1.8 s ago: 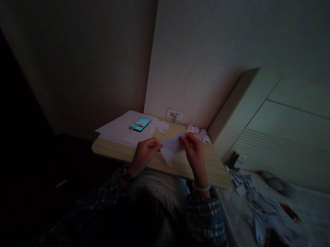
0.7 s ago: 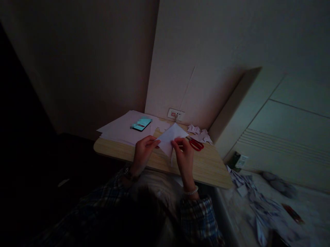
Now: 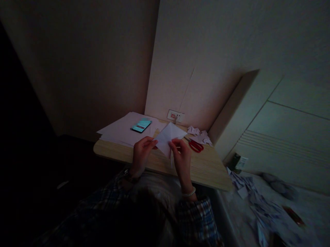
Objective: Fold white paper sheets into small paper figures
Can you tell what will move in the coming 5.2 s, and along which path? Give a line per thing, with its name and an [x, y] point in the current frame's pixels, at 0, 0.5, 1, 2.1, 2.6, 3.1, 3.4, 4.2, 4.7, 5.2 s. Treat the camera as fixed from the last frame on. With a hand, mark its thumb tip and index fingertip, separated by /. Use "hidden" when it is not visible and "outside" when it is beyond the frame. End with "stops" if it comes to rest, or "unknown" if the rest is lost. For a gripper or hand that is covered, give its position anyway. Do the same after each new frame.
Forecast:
folded white paper square: [168, 137] [168, 134] [165, 133] [165, 135] [166, 137] [175, 141] [165, 135] [168, 145] [167, 145] [167, 149]
left hand: [158, 140]/[155, 143] [158, 139]/[154, 142] [156, 138]/[151, 141] [156, 139]/[151, 140] [160, 141]/[155, 139] [163, 156]/[171, 140] [164, 145]/[164, 142] [162, 142]/[161, 143] [157, 141]/[155, 142] [156, 142]/[154, 141]
right hand: [171, 141]/[170, 144] [170, 142]/[169, 145] [168, 144]/[167, 148] [168, 145]/[171, 145] [168, 147]/[170, 143] [170, 145]/[173, 140] [175, 142]/[174, 137] [174, 147]/[175, 147] [178, 145]/[177, 147] [180, 146]/[178, 147]

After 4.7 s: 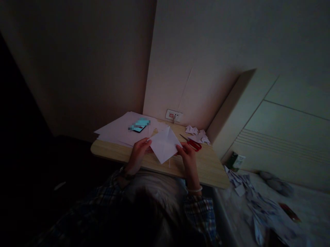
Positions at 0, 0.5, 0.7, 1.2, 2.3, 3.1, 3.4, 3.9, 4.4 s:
folded white paper square: [165, 145] [165, 148] [164, 150] [165, 151] [169, 151] [166, 149] [166, 147] [165, 144] [168, 147]
left hand: [155, 141]/[153, 141] [154, 141]/[152, 141] [154, 141]/[152, 142] [157, 144]/[153, 142] [163, 151]/[160, 153] [166, 148]/[162, 152] [165, 149]/[163, 150] [164, 152]/[163, 148] [163, 149]/[161, 156]
right hand: [176, 144]/[175, 147] [178, 146]/[176, 146] [178, 146]/[175, 146] [180, 147]/[175, 147] [175, 143]/[176, 144] [168, 146]/[170, 154] [167, 146]/[169, 155] [170, 145]/[172, 155] [170, 146]/[171, 152]

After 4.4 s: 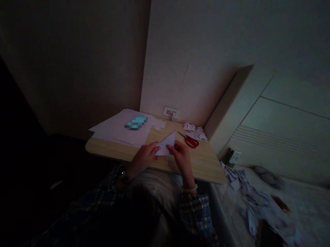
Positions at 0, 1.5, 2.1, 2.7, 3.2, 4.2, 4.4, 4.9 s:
folded white paper square: [166, 145] [168, 148] [169, 148] [170, 149] [172, 149] [171, 138] [169, 140] [160, 143]
left hand: [160, 147]/[159, 153] [151, 148]/[158, 148] [153, 146]/[158, 150] [158, 147]/[160, 152] [158, 148]/[161, 151] [159, 145]/[156, 147] [159, 145]/[156, 145] [158, 141]/[154, 142]
right hand: [167, 144]/[168, 149] [184, 143]/[181, 145] [178, 141]/[178, 144] [180, 140]/[182, 149] [181, 140]/[182, 146] [173, 141]/[174, 149] [171, 143]/[172, 151] [165, 145]/[167, 152]

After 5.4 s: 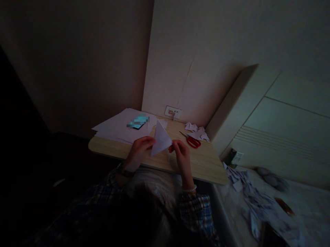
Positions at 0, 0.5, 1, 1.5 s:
left hand: [159, 141]/[155, 142] [161, 143]/[160, 142] [167, 152]/[164, 139] [164, 147]/[163, 140]

